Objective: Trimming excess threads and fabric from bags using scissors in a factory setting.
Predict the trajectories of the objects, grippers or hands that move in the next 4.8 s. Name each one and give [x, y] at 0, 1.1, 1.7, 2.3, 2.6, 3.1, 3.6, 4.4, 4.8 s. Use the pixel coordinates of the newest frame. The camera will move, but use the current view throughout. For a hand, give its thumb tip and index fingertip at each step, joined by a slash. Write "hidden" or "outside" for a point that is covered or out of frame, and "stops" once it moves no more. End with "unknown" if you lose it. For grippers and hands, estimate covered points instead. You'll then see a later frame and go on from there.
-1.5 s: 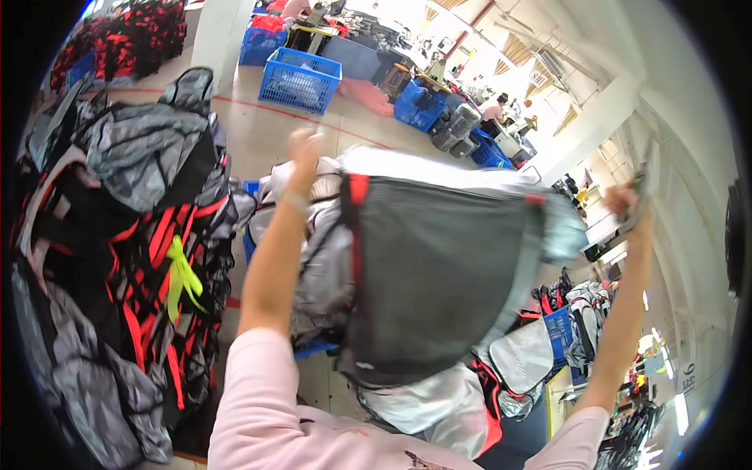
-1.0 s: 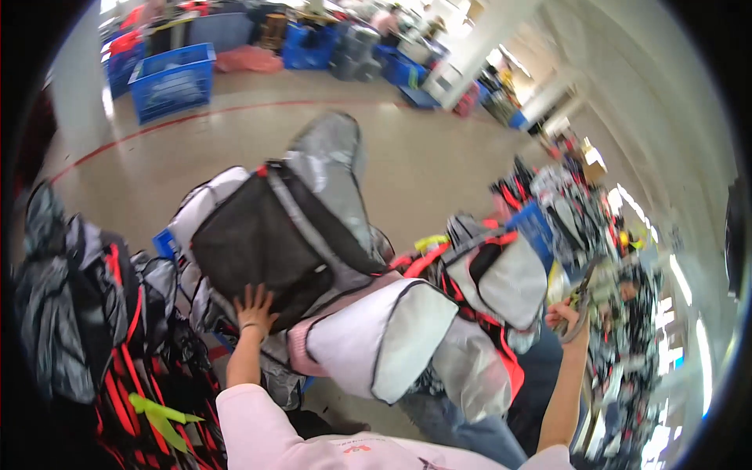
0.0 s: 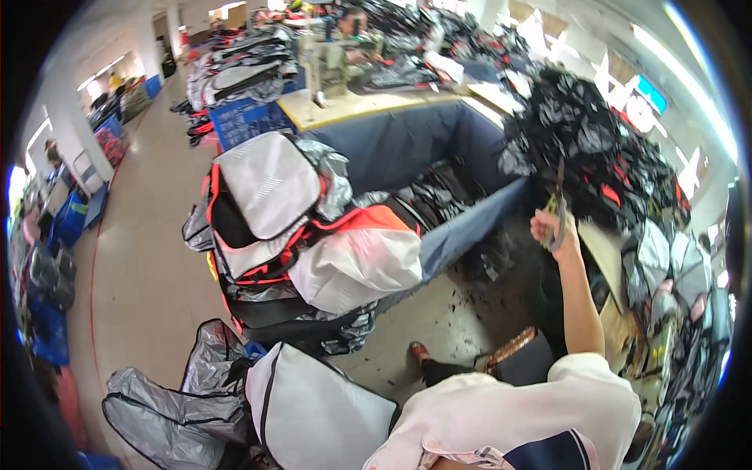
large scissors with yellow-green wrapped handle: [556, 207] [544, 276] [560, 258] [554, 255] [539, 232] [564, 171] [576, 247] [570, 269] [541, 294]
black and silver bag with red trim: hidden [406, 206] [389, 231] [408, 180] [438, 125] [495, 135] [521, 189] [525, 208] [515, 206]
left hand: [241, 441]/[231, 445] [386, 208]/[379, 206] [365, 233]/[363, 234] [403, 198]/[396, 203] [432, 148]/[422, 151] [538, 152]/[533, 150] [579, 202]/[577, 198] [559, 166]/[558, 156] [550, 158]/[547, 148]
right hand: [540, 214]/[544, 217] [539, 274]/[543, 279] [550, 262]/[557, 264] [552, 254]/[551, 261] [531, 229]/[534, 233] [558, 170]/[556, 172] [565, 244]/[570, 246] [561, 268]/[565, 272] [533, 286]/[536, 300]

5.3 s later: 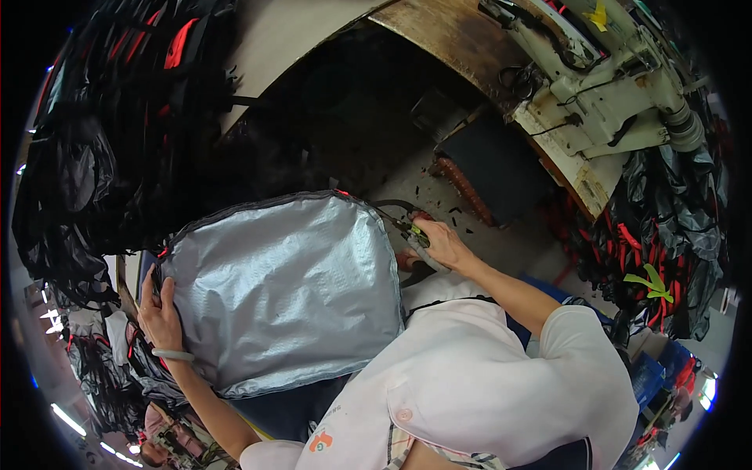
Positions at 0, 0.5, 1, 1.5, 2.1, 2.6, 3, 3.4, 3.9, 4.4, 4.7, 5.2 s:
large scissors with yellow-green wrapped handle: [411, 229] [410, 207] [389, 196] [396, 183] [323, 145] [237, 169] [238, 170] [213, 172] [202, 186] [317, 156] [338, 87] [324, 127]
black and silver bag with red trim: [280, 294] [283, 288] [285, 287] [285, 281] [282, 277] [278, 279] [276, 277] [269, 281] [265, 286] [262, 320] [269, 452] [276, 373]
left hand: [165, 281]/[151, 266] [164, 270]/[164, 281] [165, 266]/[164, 281] [167, 252]/[169, 266] [181, 240]/[184, 233] [184, 239]/[189, 234] [187, 234]/[193, 228] [186, 251]/[183, 233] [185, 256]/[182, 242] [164, 330]/[174, 336] outside [451, 289]/[424, 276]
right hand: [408, 251]/[419, 232] [414, 220]/[423, 204] [397, 208]/[401, 192] [391, 199]/[407, 189] [319, 163]/[329, 145] [253, 164]/[239, 154] [251, 169]/[247, 155] [228, 173]/[213, 159] [216, 173]/[200, 168] [315, 173]/[315, 166] [325, 101]/[340, 101] [309, 171]/[311, 155]

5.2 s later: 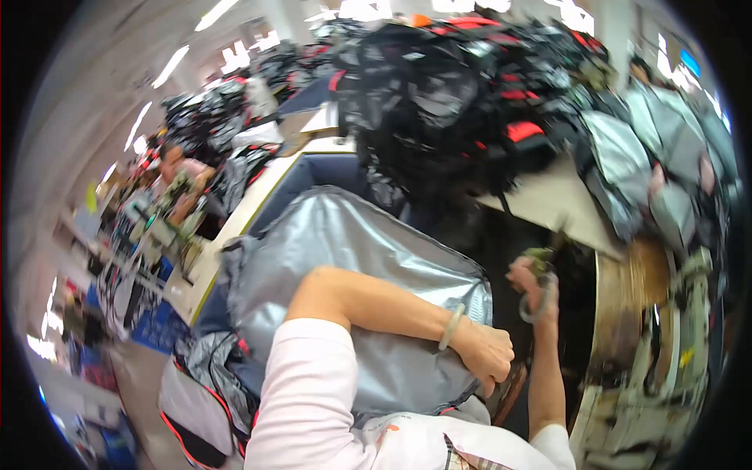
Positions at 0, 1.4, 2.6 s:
large scissors with yellow-green wrapped handle: [543, 264] [490, 344] [446, 221]
black and silver bag with red trim: [358, 294] [406, 300] [407, 288]
left hand: [485, 391]/[483, 371] [389, 203]/[389, 198] [399, 212]/[395, 215]
right hand: [517, 269]/[524, 266] [488, 350]/[497, 348] [450, 228]/[457, 220]

